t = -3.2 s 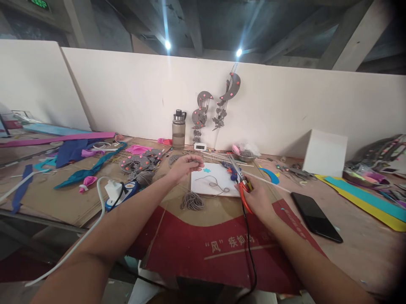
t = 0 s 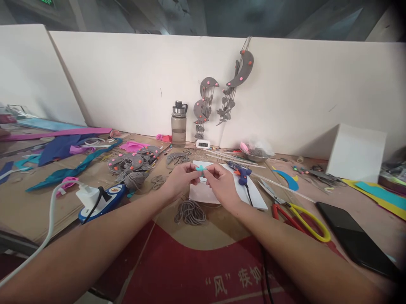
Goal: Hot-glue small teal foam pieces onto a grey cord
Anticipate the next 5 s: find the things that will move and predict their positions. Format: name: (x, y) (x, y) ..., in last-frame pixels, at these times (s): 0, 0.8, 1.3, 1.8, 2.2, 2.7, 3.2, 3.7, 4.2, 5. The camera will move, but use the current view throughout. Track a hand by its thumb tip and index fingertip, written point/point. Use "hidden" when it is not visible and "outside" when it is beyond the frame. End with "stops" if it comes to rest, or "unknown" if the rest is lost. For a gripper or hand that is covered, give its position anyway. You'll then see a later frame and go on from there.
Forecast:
small teal foam piece: (200, 169) (194, 169) (195, 173) (199, 185) (199, 185) (199, 185) (197, 180) (198, 178) (199, 176) (203, 179)
length of grey cord: hidden hidden (211, 183) (214, 188) (215, 190) (216, 190) (215, 192) hidden hidden hidden
left hand: (205, 173)/(199, 173) (197, 171)/(191, 171) (198, 175)/(194, 174) (201, 179)/(200, 171) (197, 168)/(195, 176) (197, 176)/(197, 174) (199, 184)/(198, 178) (203, 181)/(201, 179) (203, 176)/(197, 174) (207, 179)/(200, 176)
right hand: (205, 171)/(204, 175) (204, 183)/(200, 180) (213, 172)/(211, 174) (212, 174)/(210, 175) (212, 171)/(211, 174) (214, 172)/(213, 175) (212, 176)/(210, 178) stops

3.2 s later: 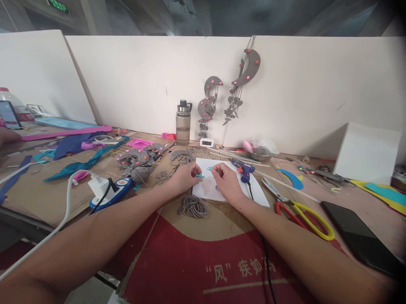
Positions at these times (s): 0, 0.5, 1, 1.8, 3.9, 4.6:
blue hot glue gun: (245, 171) (245, 171) (245, 171) (245, 171) hidden (219, 162)
small teal foam piece: (200, 176) (201, 173) (202, 170) (206, 174) (197, 165) (188, 154)
length of grey cord: (217, 187) hidden hidden hidden (201, 200) (200, 192)
left hand: (202, 180)/(201, 174) (206, 176)/(204, 175) (206, 171)/(199, 170) (209, 174)/(203, 171) (201, 165)/(197, 165) (191, 155)/(189, 157)

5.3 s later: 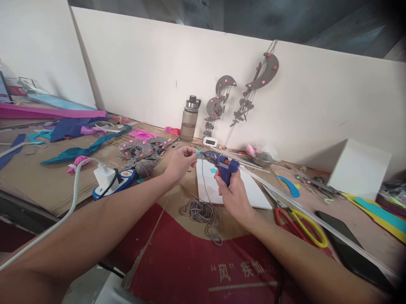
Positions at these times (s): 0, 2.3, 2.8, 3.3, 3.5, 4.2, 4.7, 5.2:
blue hot glue gun: (225, 165) (241, 167) (246, 175) stops
small teal foam piece: (199, 154) (205, 156) (203, 153) (207, 159) (206, 160) stops
length of grey cord: (207, 193) (207, 194) (206, 191) (217, 195) stops
left hand: (200, 154)/(197, 155) (207, 157)/(203, 158) (203, 155)/(201, 154) (210, 159)/(206, 159) (210, 159)/(204, 160) (211, 162)/(206, 162) stops
right hand: (218, 176)/(220, 171) (239, 170)/(246, 175) (204, 159)/(210, 154) (215, 157)/(213, 158) stops

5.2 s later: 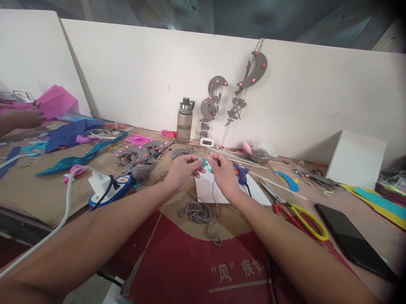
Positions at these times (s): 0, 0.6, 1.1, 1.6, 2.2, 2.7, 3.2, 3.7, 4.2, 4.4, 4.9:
right hand: (209, 158)/(208, 161) (210, 158)/(209, 163) (211, 157)/(211, 164) (210, 157)/(212, 167) (209, 158)/(213, 169) (209, 158)/(210, 166) (207, 158)/(207, 166) (205, 162)/(204, 165) (205, 163)/(204, 164) (205, 163)/(205, 165) (207, 166)/(207, 168)

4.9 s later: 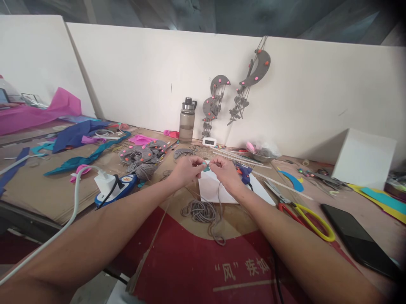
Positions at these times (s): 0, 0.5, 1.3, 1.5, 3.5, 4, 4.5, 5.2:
blue hot glue gun: (245, 173) (245, 173) (245, 173) (245, 173) hidden (227, 159) stops
small teal foam piece: (206, 167) (206, 164) (201, 161) (195, 154) (197, 152) stops
length of grey cord: (219, 195) (219, 197) (218, 196) (220, 197) (198, 187) stops
left hand: (206, 166)/(206, 169) (208, 167)/(209, 168) (200, 161)/(199, 162) (194, 154)/(193, 155) (197, 150)/(196, 153) stops

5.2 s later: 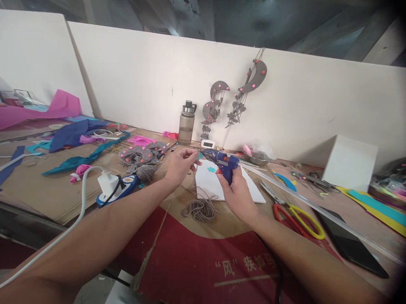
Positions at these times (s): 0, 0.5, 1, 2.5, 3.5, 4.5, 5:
blue hot glue gun: (226, 162) (226, 163) (226, 163) (240, 161) (241, 177) stops
small teal foam piece: (200, 155) (200, 156) (200, 156) (197, 154) (205, 158) (208, 162) (208, 162)
left hand: (200, 153)/(198, 156) (200, 153)/(198, 156) (200, 153)/(197, 156) (197, 152)/(196, 154) (205, 156)/(203, 156) (211, 163)/(210, 164) (211, 161)/(209, 162)
right hand: (220, 174)/(221, 162) (220, 173)/(222, 161) (220, 173)/(221, 162) (234, 168)/(236, 168) (210, 156)/(207, 154) (212, 161)/(210, 163) (212, 160)/(208, 162)

